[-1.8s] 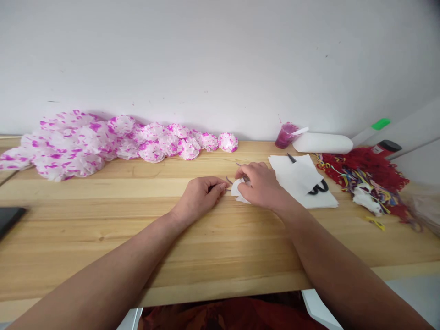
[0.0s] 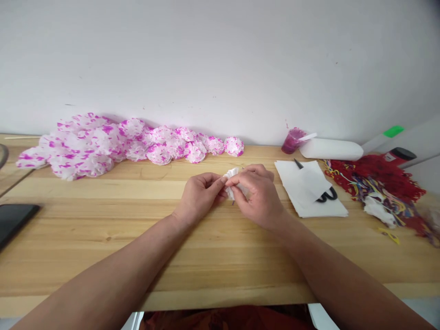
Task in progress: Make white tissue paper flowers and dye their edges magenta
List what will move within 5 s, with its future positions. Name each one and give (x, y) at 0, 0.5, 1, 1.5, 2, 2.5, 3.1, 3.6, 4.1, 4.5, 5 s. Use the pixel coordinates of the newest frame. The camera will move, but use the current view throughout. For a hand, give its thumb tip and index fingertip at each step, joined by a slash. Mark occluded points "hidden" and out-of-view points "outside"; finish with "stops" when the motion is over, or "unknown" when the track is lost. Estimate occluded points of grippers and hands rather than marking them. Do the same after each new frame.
left hand: (231, 177)/(228, 186) (234, 181)/(232, 188) (233, 185)/(235, 191) (234, 183)/(234, 191) (233, 184)/(235, 191) (234, 184)/(235, 190) (233, 185)/(235, 191) (234, 185)/(234, 190) (236, 190)/(237, 190) stops

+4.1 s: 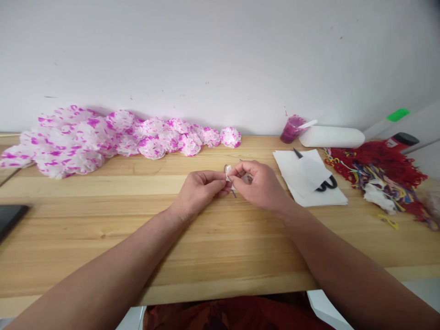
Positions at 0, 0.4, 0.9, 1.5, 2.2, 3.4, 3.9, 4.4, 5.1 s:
left hand: (233, 182)/(234, 182) (231, 181)/(233, 184) (231, 181)/(233, 185) (230, 182)/(233, 186) (231, 180)/(232, 188) (230, 178)/(229, 184) stops

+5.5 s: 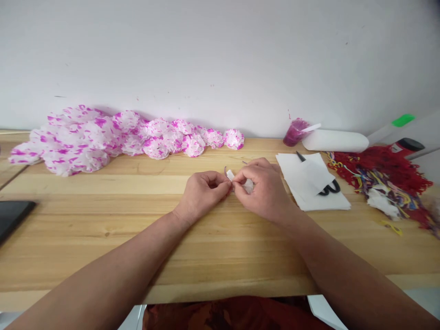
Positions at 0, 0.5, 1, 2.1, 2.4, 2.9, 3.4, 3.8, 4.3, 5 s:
left hand: (233, 184)/(229, 190) (233, 183)/(231, 188) (232, 183)/(231, 190) (234, 179)/(233, 183) (232, 177)/(230, 179) (231, 174)/(224, 178) (230, 177)/(223, 179) (231, 175)/(221, 178) (230, 178)/(223, 178) (227, 169)/(221, 173)

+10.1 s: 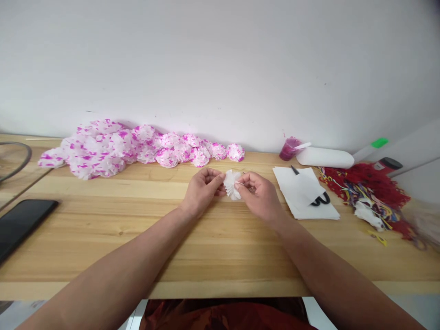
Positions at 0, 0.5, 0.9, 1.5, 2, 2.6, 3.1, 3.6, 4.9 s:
white tissue paper flower: (233, 184) (234, 183) (235, 182) (235, 180) (232, 175) (232, 180) (234, 181) (237, 184) (236, 184)
left hand: (228, 174)/(221, 178) (233, 181)/(222, 186) (235, 179)/(231, 182) (233, 181)/(229, 187) (228, 178)/(223, 183) (231, 180)/(224, 185) (232, 181)/(226, 186) (236, 183)/(234, 190) (232, 177)/(234, 191)
right hand: (236, 184)/(238, 186) (234, 185)/(238, 183) (240, 182)/(240, 182) (243, 179)/(246, 183) (253, 183)/(246, 173) (246, 182)/(239, 177) (249, 179)/(243, 170) (239, 188)/(235, 188) (239, 189)/(236, 189)

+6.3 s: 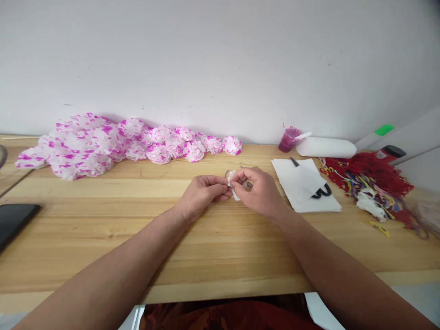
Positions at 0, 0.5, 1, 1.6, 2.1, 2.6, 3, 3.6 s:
left hand: (233, 187)/(233, 186) (233, 185)/(232, 189) (233, 184)/(231, 189) (233, 180)/(230, 189) (233, 183)/(232, 187) (232, 178)/(231, 188) (231, 179)/(231, 187) (232, 184)/(231, 188)

